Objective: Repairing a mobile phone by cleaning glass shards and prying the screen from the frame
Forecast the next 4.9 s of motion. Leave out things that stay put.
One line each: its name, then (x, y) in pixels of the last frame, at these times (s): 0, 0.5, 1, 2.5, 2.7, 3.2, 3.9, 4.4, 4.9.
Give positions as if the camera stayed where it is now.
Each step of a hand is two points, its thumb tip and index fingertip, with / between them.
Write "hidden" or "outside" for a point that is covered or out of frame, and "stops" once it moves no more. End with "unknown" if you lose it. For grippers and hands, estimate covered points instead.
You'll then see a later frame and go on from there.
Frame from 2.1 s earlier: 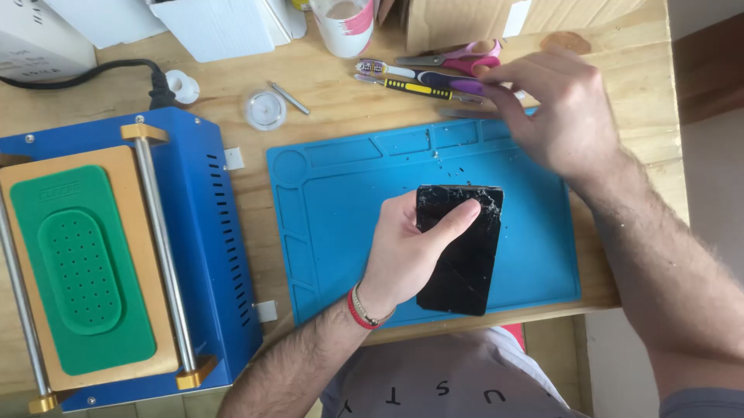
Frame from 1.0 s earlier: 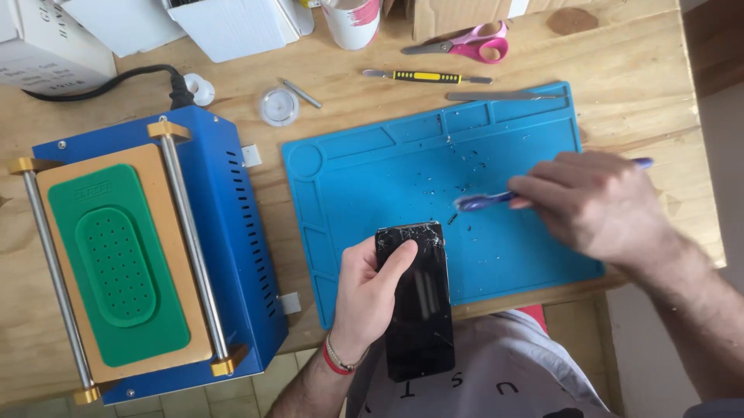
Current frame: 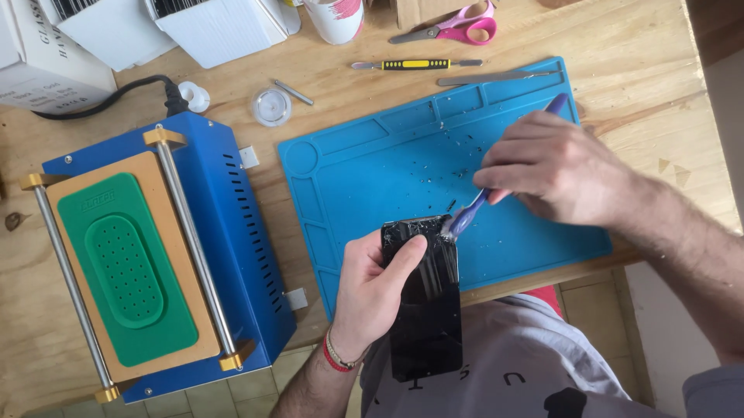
cracked black phone screen: (423, 297) (411, 295) (432, 294) (453, 305) (450, 303) (453, 306) (460, 311) (446, 295) (461, 295)
purple toothbrush: (505, 168) (584, 132) (523, 208) (513, 227) (571, 186) (572, 191) (534, 208) (604, 179) (526, 225)
left hand: (421, 236)/(387, 275) (406, 250)/(377, 289) (434, 253)/(421, 294) (462, 262)/(450, 280) (464, 260)/(434, 292) (473, 264)/(429, 291) (479, 271)/(463, 294) (450, 248)/(408, 281) (468, 254)/(475, 266)
right hand: (483, 192)/(481, 184) (568, 142)/(556, 132) (508, 229)/(501, 230) (491, 246)/(484, 241) (537, 201)/(539, 202) (521, 230)/(506, 214) (497, 243)/(482, 239) (572, 181)/(584, 183) (500, 234)/(490, 237)

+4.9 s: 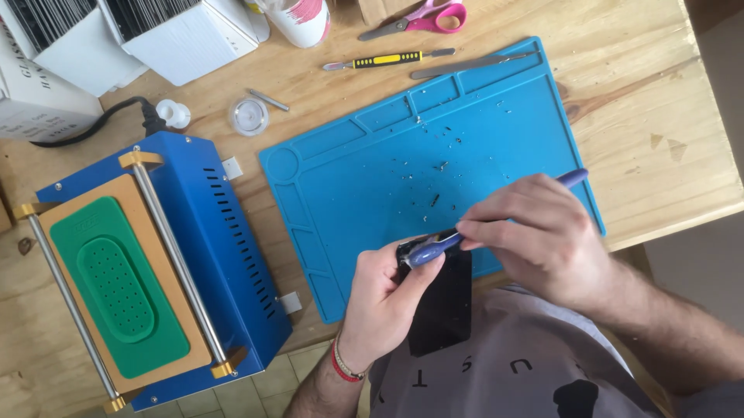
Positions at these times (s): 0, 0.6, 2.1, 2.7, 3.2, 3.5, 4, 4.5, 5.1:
cracked black phone screen: (437, 293) (414, 280) (450, 227) (423, 246) (386, 221) (387, 231) (366, 271) (381, 274) (343, 227)
purple toothbrush: (498, 217) (510, 197) (584, 153) (565, 123) (523, 166) (508, 170) (546, 255) (531, 259) (518, 77)
left hand: (440, 252)/(452, 262) (406, 240)/(381, 281) (344, 256)/(397, 234) (427, 259)/(431, 227) (415, 238)/(396, 219) (418, 245)/(404, 267) (415, 263)/(413, 264) (421, 261)/(422, 244) (383, 240)/(377, 238)
right hand: (472, 228)/(462, 232) (491, 214)/(483, 217) (510, 190)/(514, 195) (588, 159)/(496, 102) (495, 198)/(504, 181) (486, 205)/(493, 185) (451, 250)/(451, 235) (451, 247)/(455, 239) (504, 123)/(514, 61)

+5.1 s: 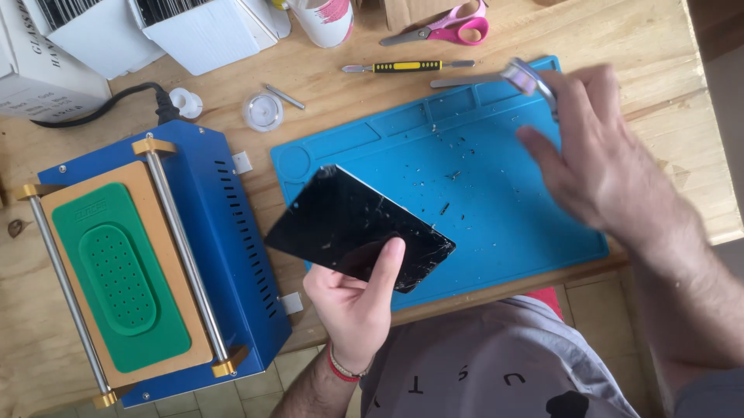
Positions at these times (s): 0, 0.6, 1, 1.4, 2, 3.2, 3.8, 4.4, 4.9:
cracked black phone screen: (359, 229) (353, 117) (357, 131) (376, 143) (377, 146) (386, 152) (392, 154) (393, 155) (388, 162)
purple toothbrush: (544, 93) (528, 20) (529, 28) stops
metal scalpel: (479, 79) (490, 78) outside (551, 136) (514, 211) (532, 192) (526, 219) (517, 222) (494, 234)
left hand: (399, 244)/(392, 242) (388, 131)/(360, 97) (390, 146)/(370, 112) (401, 145)/(405, 118) (406, 151)/(393, 133) (409, 152)/(393, 130) (416, 153)/(399, 136) (417, 158)/(397, 141) (412, 159)/(398, 152)
right hand: (524, 137)/(538, 77) (515, 72)/(512, 66) (564, 9)/(568, 21) (523, 161)/(534, 145) (495, 208)/(489, 199) (517, 188)/(518, 174) (510, 208)/(503, 207) (505, 211)/(497, 213) (490, 208)/(484, 214)

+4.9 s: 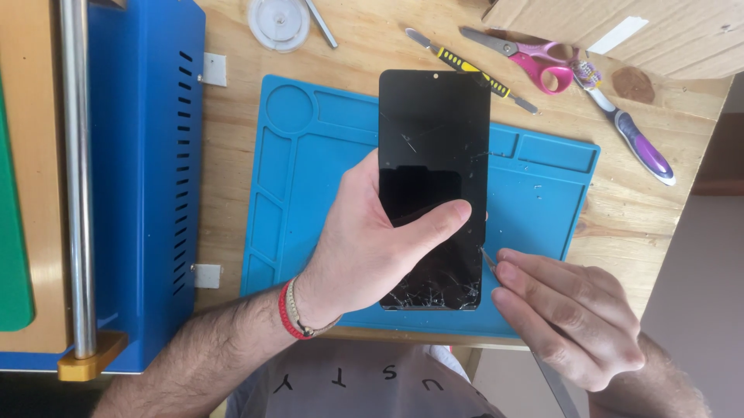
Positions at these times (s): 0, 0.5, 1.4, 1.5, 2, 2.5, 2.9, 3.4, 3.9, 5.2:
cracked black phone screen: (434, 190) (428, 190) (435, 199) (435, 196) (441, 204) (446, 205) (446, 199) (453, 201) (451, 203) (441, 204)
metal scalpel: (535, 348) (529, 343) (604, 301) (605, 345) (551, 354) (559, 350) (552, 338) (568, 352) (573, 354) (538, 351)
left hand: (466, 204)/(452, 186) (460, 197)/(447, 186) (467, 210)/(458, 183) (468, 205)/(464, 166) (474, 216)/(468, 177) (475, 224)/(466, 184) (478, 214)/(470, 170) (482, 222)/(471, 183) (481, 220)/(459, 208) (471, 216)/(466, 204)
right hand: (509, 290)/(500, 293) (504, 281)/(496, 284) (560, 255)/(572, 239) (547, 296)/(563, 280) (526, 311)/(514, 306) (527, 300)/(520, 293) (545, 317)/(523, 281) (540, 304)/(540, 311) (538, 331)/(536, 315) (518, 297)/(510, 301)

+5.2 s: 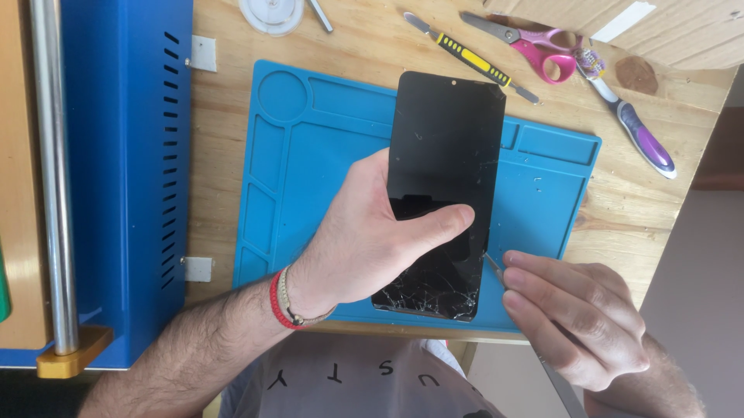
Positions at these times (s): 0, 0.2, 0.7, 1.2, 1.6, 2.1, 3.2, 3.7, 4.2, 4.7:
cracked black phone screen: (441, 195) (439, 196) (446, 197) (474, 194) (508, 225) (520, 237) (507, 221) (513, 238) (525, 262) (521, 273)
metal scalpel: (538, 346) (539, 347) (637, 315) (573, 250) (581, 253) (558, 240) (561, 230) (555, 232) (545, 220) (553, 222)
left hand: (471, 208)/(466, 195) (470, 206)/(468, 193) (475, 217)/(459, 209) (487, 237)/(479, 227) (492, 253)/(487, 245) (484, 263)/(488, 249) (492, 255)/(483, 246) (492, 262)/(488, 249) (488, 276)/(493, 258) (491, 282)/(491, 262)
right hand: (518, 291)/(510, 295) (517, 286)/(510, 293) (581, 242)/(588, 247) (498, 244)/(501, 238) (490, 233)/(501, 239) (495, 247)/(500, 239) (495, 243)/(503, 234) (497, 248)/(507, 244) (502, 243)/(502, 256) (496, 243)/(502, 252)

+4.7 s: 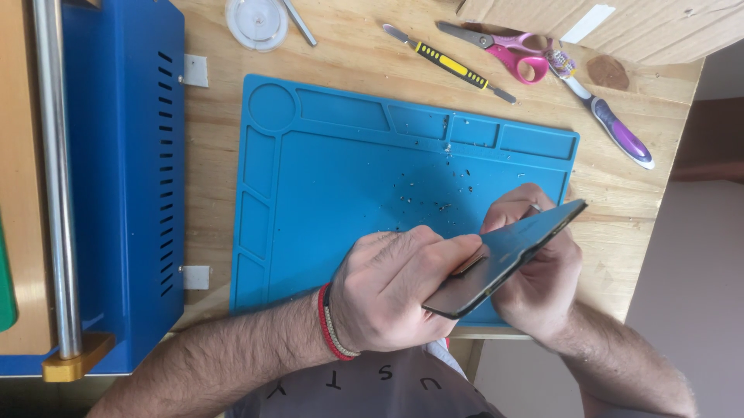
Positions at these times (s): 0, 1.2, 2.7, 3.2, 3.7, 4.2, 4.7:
cracked black phone screen: (505, 258) (464, 213) (428, 190) (421, 190) (460, 200) (448, 187) (445, 185)
metal scalpel: (534, 209) (570, 208) (514, 217) (607, 185) (609, 206) (614, 213) (613, 212)
left hand: (474, 266)/(473, 247) (474, 239)/(461, 236) (469, 225)/(460, 199) (437, 200)/(462, 175) (486, 227)/(472, 202) (478, 214)/(468, 185) (478, 212)/(462, 188)
right hand: (481, 233)/(488, 242) (507, 241)/(503, 209) (495, 217)/(465, 205) (666, 147)/(581, 181) (558, 242)/(573, 214) (526, 232)/(548, 219) (527, 225)/(550, 215)

